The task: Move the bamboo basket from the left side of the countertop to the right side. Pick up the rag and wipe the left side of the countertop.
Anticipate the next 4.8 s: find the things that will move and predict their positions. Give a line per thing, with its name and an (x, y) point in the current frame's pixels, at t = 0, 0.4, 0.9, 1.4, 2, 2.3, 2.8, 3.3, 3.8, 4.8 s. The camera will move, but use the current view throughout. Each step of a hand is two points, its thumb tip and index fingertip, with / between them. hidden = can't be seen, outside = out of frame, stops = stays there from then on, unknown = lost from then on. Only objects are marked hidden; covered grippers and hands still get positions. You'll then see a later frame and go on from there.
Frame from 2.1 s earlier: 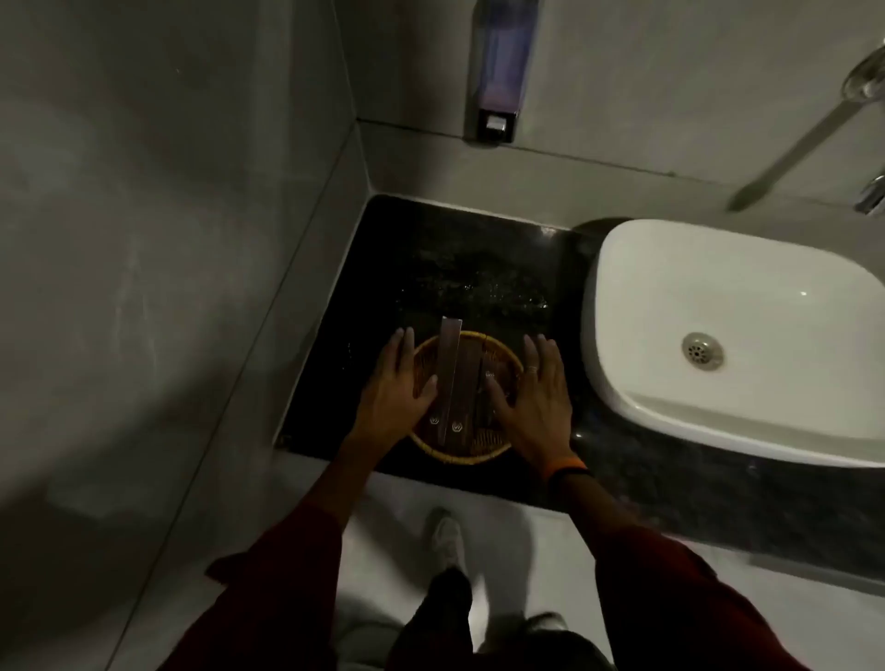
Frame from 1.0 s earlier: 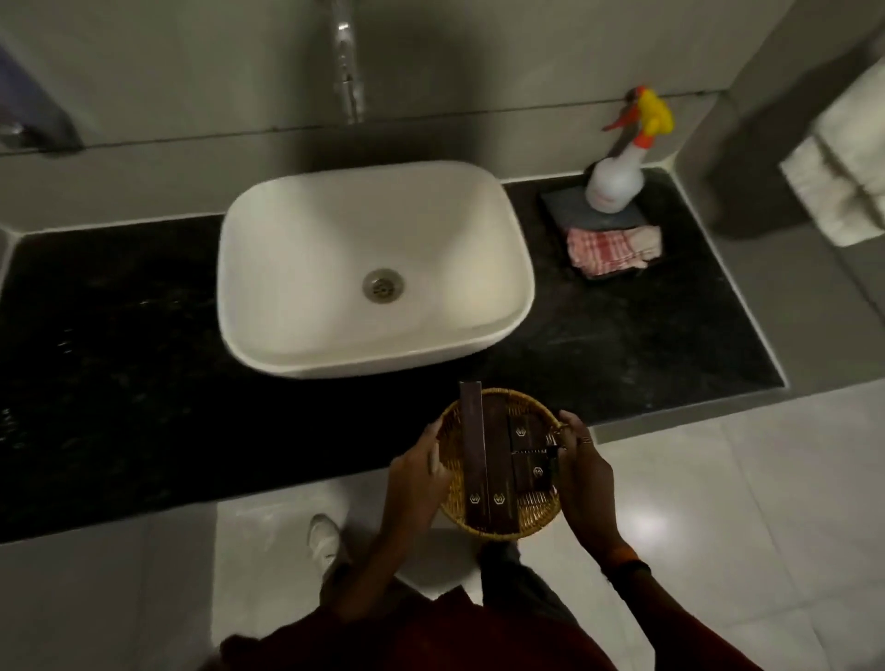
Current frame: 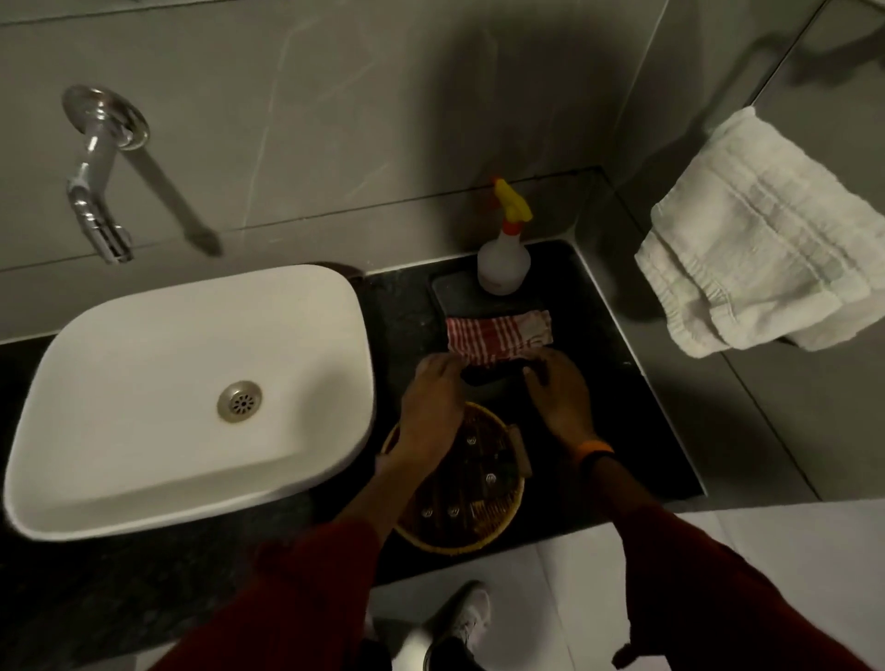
red and white checked rag: (498, 336) (498, 337) (489, 316) (234, 438) outside (19, 575) (54, 443) outside outside outside
left hand: (456, 387)/(459, 361) (460, 340)/(461, 333) (455, 277)/(466, 280) (150, 395)/(164, 388) outside outside outside outside outside outside
right hand: (527, 371)/(525, 355) (507, 357)/(516, 320) (522, 320)/(521, 313) (271, 394)/(265, 378) outside/(16, 551) outside/(61, 548) (1, 473)/(69, 423) outside outside/(25, 496) outside

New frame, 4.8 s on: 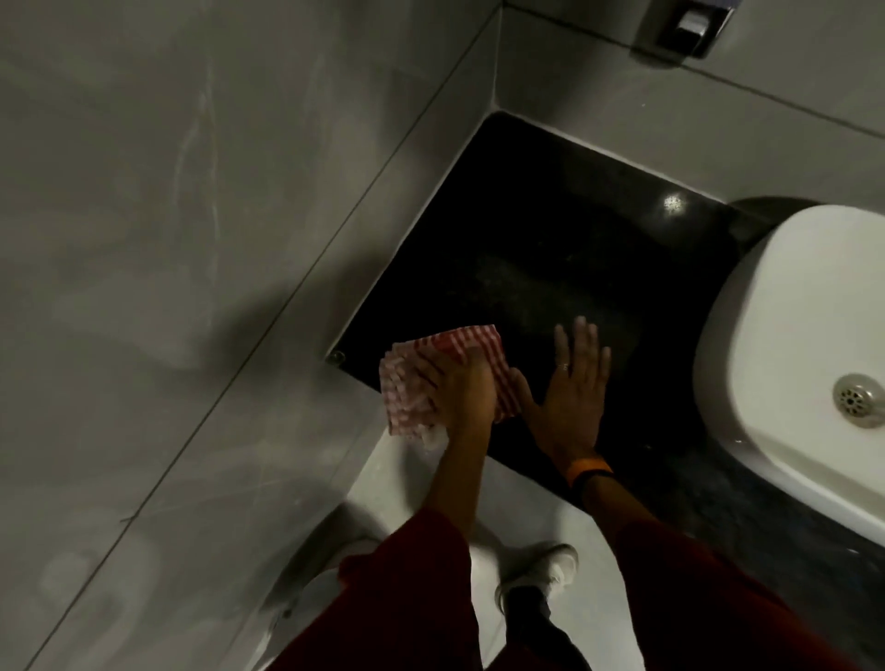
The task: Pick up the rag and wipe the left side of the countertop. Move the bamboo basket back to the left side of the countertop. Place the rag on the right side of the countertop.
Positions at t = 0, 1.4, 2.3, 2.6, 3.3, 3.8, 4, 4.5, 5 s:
round bamboo basket with toiletries: outside outside outside outside outside outside (696, 568) (543, 381) (547, 375)
red and white checked rag: (445, 379) (551, 341) (578, 251) stops
left hand: (474, 344)/(423, 350) (480, 326)/(477, 286) (504, 374)/(492, 324) (693, 570)/(698, 497) outside (818, 644)/(826, 589) (644, 529)/(652, 491) (492, 351)/(492, 312) (573, 236)/(559, 235)
right hand: (517, 370)/(564, 330) (506, 345)/(527, 304) (579, 454)/(636, 424) (767, 593)/(852, 579) outside outside (799, 621)/(822, 592) (619, 393)/(644, 377) (603, 248)/(601, 272)

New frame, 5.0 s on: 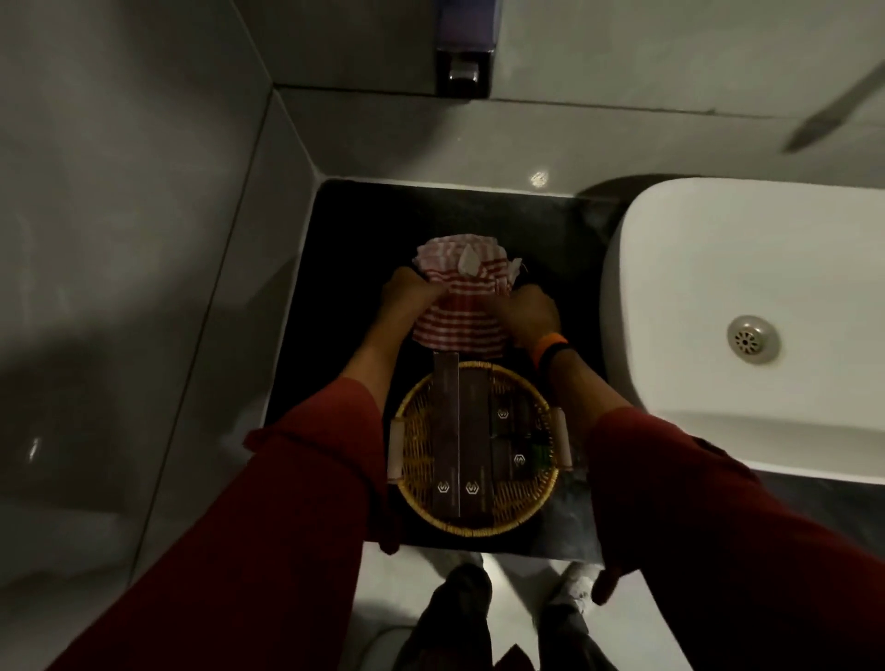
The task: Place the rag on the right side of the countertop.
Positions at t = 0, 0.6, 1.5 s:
red and white checked rag: (465, 293) (855, 267) outside
left hand: (449, 285)/(436, 285) (835, 205)/(819, 203) outside
right hand: (481, 288)/(490, 308) outside outside

